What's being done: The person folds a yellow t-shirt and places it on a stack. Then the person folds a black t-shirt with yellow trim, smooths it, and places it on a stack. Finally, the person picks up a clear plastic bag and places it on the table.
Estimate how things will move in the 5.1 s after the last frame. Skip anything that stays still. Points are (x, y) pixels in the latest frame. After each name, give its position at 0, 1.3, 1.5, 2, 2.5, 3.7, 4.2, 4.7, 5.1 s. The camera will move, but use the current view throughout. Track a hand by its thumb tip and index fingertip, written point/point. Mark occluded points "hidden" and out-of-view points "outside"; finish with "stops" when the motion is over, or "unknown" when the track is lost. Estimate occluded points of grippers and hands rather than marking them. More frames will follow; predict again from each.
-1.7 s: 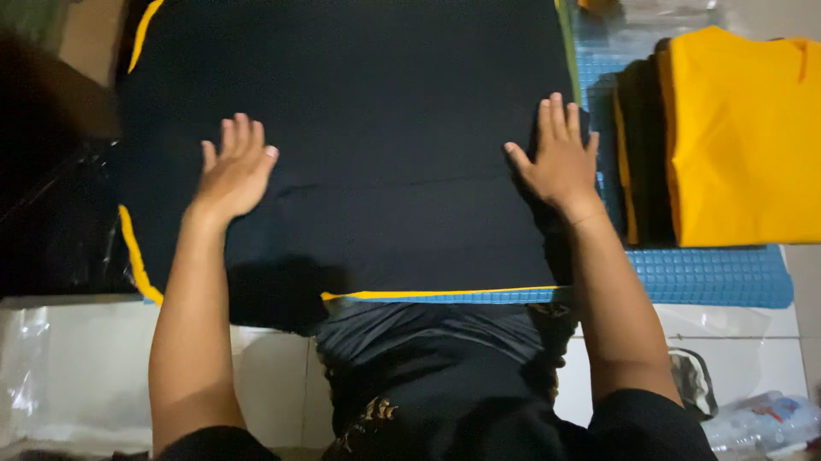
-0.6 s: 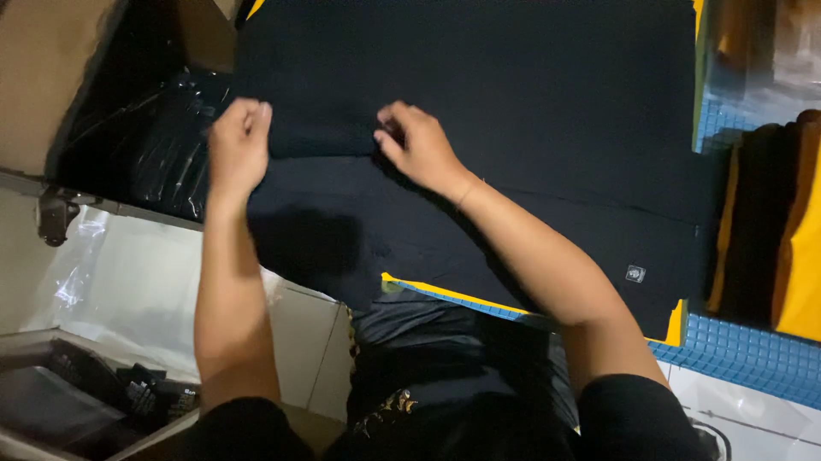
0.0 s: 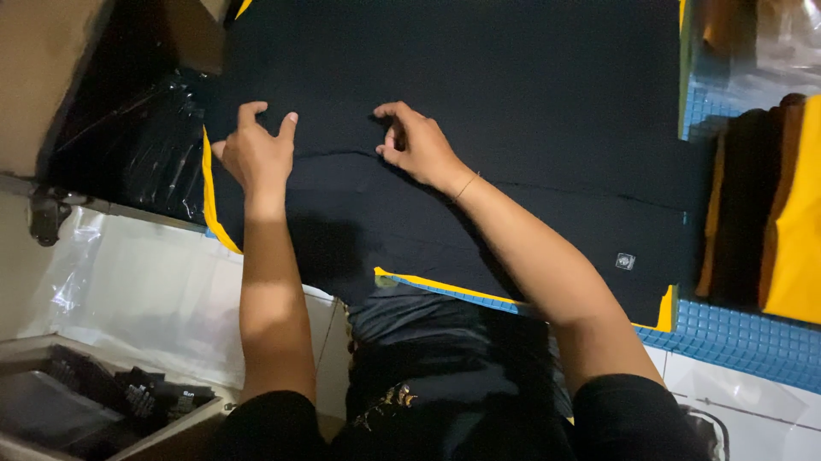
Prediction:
black t-shirt with white neck label: (449, 205) (457, 168) (457, 168) (458, 173) (491, 176) (474, 179) (438, 178) stops
left hand: (291, 119)/(263, 108) (379, 160)/(373, 121) (379, 148)/(371, 116) (600, 206)/(619, 165) (683, 168)/(697, 166) (519, 245)/(538, 208) (468, 151)/(474, 142) (432, 146)/(417, 109) (450, 126)/(448, 107)
right hand: (380, 150)/(378, 112) (407, 156)/(423, 114) (498, 159)/(525, 120) (670, 185)/(703, 162) (738, 193)/(757, 167) (651, 172)/(653, 166) (486, 156)/(483, 124) (555, 119)/(562, 102) (545, 121)/(550, 121)

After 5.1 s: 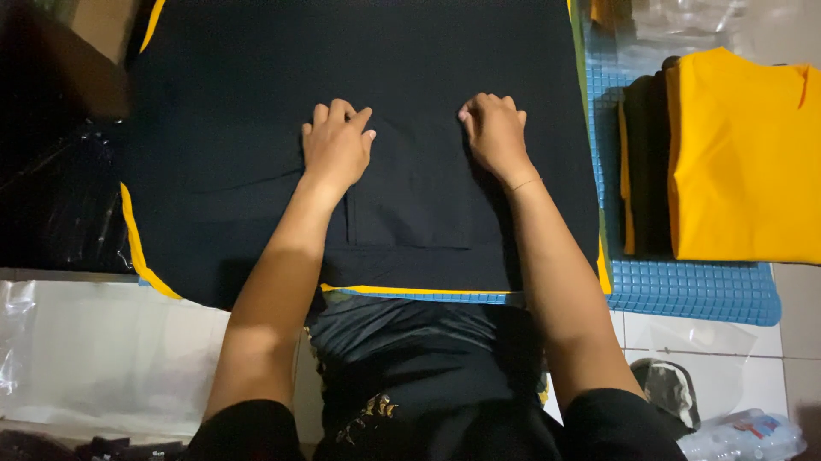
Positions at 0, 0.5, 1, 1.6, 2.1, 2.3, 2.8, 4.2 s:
black t-shirt with white neck label: (366, 183) (372, 187) (372, 187) (372, 187) (372, 187) (372, 187) (375, 188) (399, 173)
left hand: (371, 135)/(366, 117) (401, 159)/(394, 121) (382, 200)/(365, 166) (370, 217)/(347, 191) (414, 183)/(393, 146) (404, 207)/(380, 167) (391, 220)/(363, 184) (369, 153)/(376, 137)
right hand: (460, 116)/(465, 116) (419, 158)/(428, 124) (434, 204)/(457, 156) (473, 221)/(472, 176) (440, 173)/(465, 136) (452, 186)/(478, 159) (441, 167)/(444, 155) (389, 150)/(380, 101)

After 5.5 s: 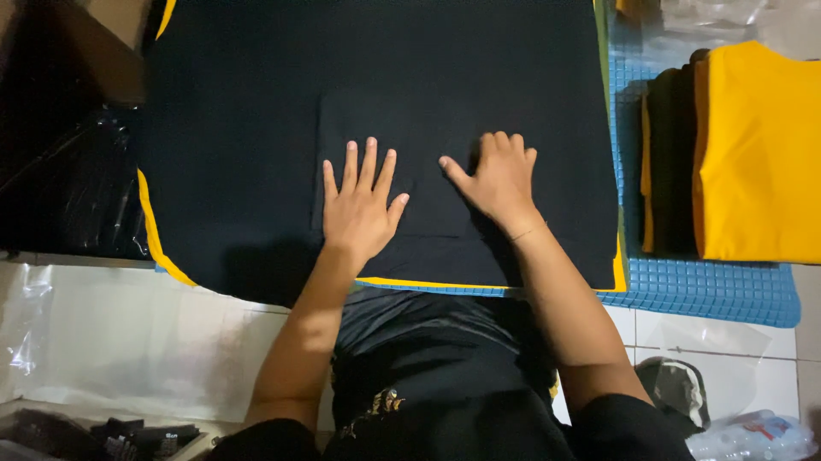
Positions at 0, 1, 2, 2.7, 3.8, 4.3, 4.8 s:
black t-shirt with white neck label: (410, 166) (431, 143) (438, 141) (434, 140) (432, 147) (474, 147) (777, 158)
left hand: (406, 193)/(392, 153) (358, 122)/(346, 110) (389, 194)/(363, 158) (366, 68)/(350, 62) (382, 154)/(353, 141) (444, 131)/(434, 120) (748, 150)/(742, 124)
right hand: (445, 162)/(480, 154) (448, 190)/(455, 161) (509, 176)/(530, 141) (494, 64)/(506, 52) (480, 148)/(510, 121) (553, 133)/(574, 118) unknown

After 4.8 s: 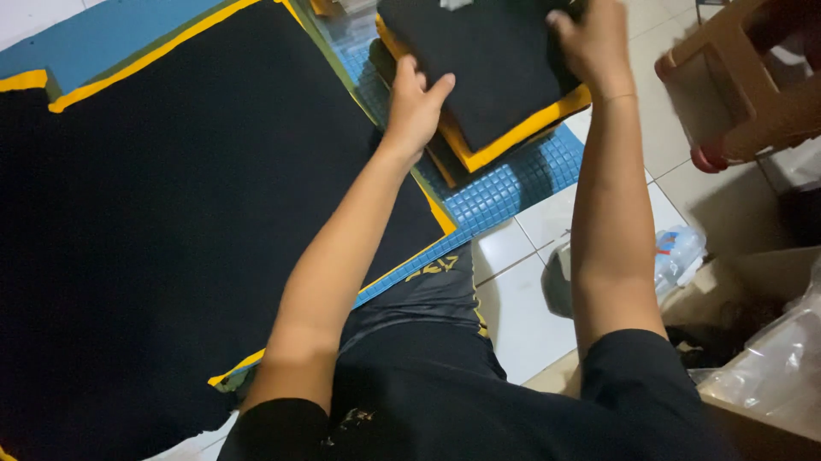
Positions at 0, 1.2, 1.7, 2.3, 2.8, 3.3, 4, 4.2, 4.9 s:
black t-shirt with white neck label: (490, 61) (474, 64) stops
black t-shirt with small hem patch: (192, 224) (156, 221) (135, 217) (129, 243) (142, 182) (133, 183) (139, 184) (131, 186) (129, 191)
left hand: (449, 73)/(436, 56) (249, 298)/(253, 293) (137, 330)/(150, 315) outside outside outside outside outside (182, 228)/(149, 197)

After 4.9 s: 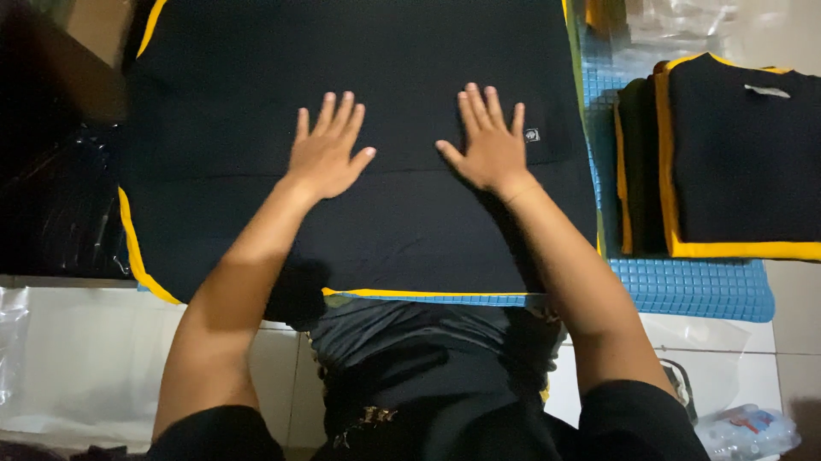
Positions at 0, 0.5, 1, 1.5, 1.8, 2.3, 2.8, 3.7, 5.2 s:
black t-shirt with small hem patch: (359, 83) (359, 83) (363, 111) (370, 116) (358, 112) (354, 107) (367, 101) (364, 99) (374, 128)
left hand: (372, 148)/(359, 105) (235, 161)/(211, 129) (187, 100)/(164, 96) (213, 65)/(192, 53) (178, 84)/(168, 70) (164, 91)/(171, 81) (250, 94)/(232, 84) (169, 164)/(142, 154) (339, 119)/(337, 85)
right hand: (437, 141)/(462, 91) (453, 123)/(480, 79) (250, 106)/(253, 74) (265, 80)/(278, 71) (257, 86)/(262, 78) (280, 117)/(240, 89) (302, 139)/(309, 94) (548, 156)/(530, 130) (479, 122)/(486, 79)

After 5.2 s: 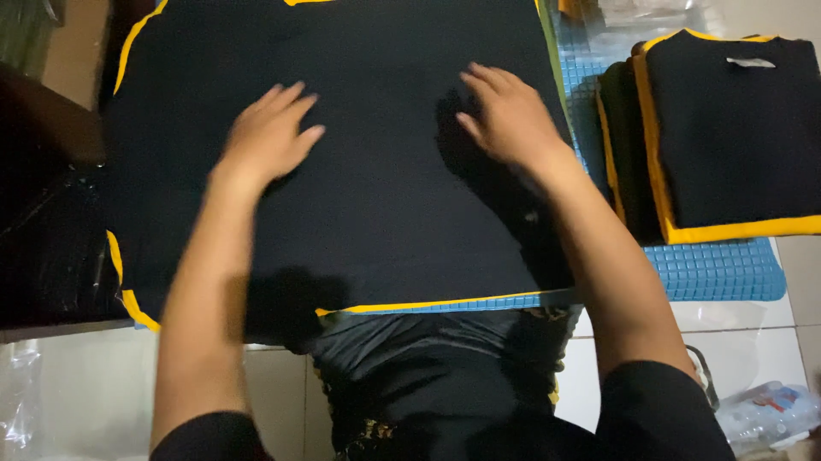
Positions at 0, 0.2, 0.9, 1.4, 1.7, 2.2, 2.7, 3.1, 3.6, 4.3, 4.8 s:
black t-shirt with small hem patch: (353, 141) (353, 141) (351, 136) (352, 155) (349, 178) (353, 180) (363, 182) (359, 189) (361, 190) (355, 186) (355, 186)
left hand: (319, 133)/(314, 100) (385, 96)/(385, 61) (295, 82)/(288, 79) (275, 131)/(277, 127) (297, 195)/(296, 191) (170, 164)/(169, 151) (142, 150)/(139, 137) (115, 151)/(141, 143) (123, 153)/(143, 145) (264, 171)/(262, 143) (318, 195)/(327, 168)
right hand: (459, 123)/(462, 79) (405, 110)/(400, 70) (514, 58)/(530, 42) (566, 114)/(556, 104) (560, 155)/(550, 164) (385, 150)/(399, 126) (269, 117)/(278, 101) (228, 262)/(235, 254) (247, 275)/(248, 269) (406, 205)/(405, 155) (544, 178)/(537, 129)

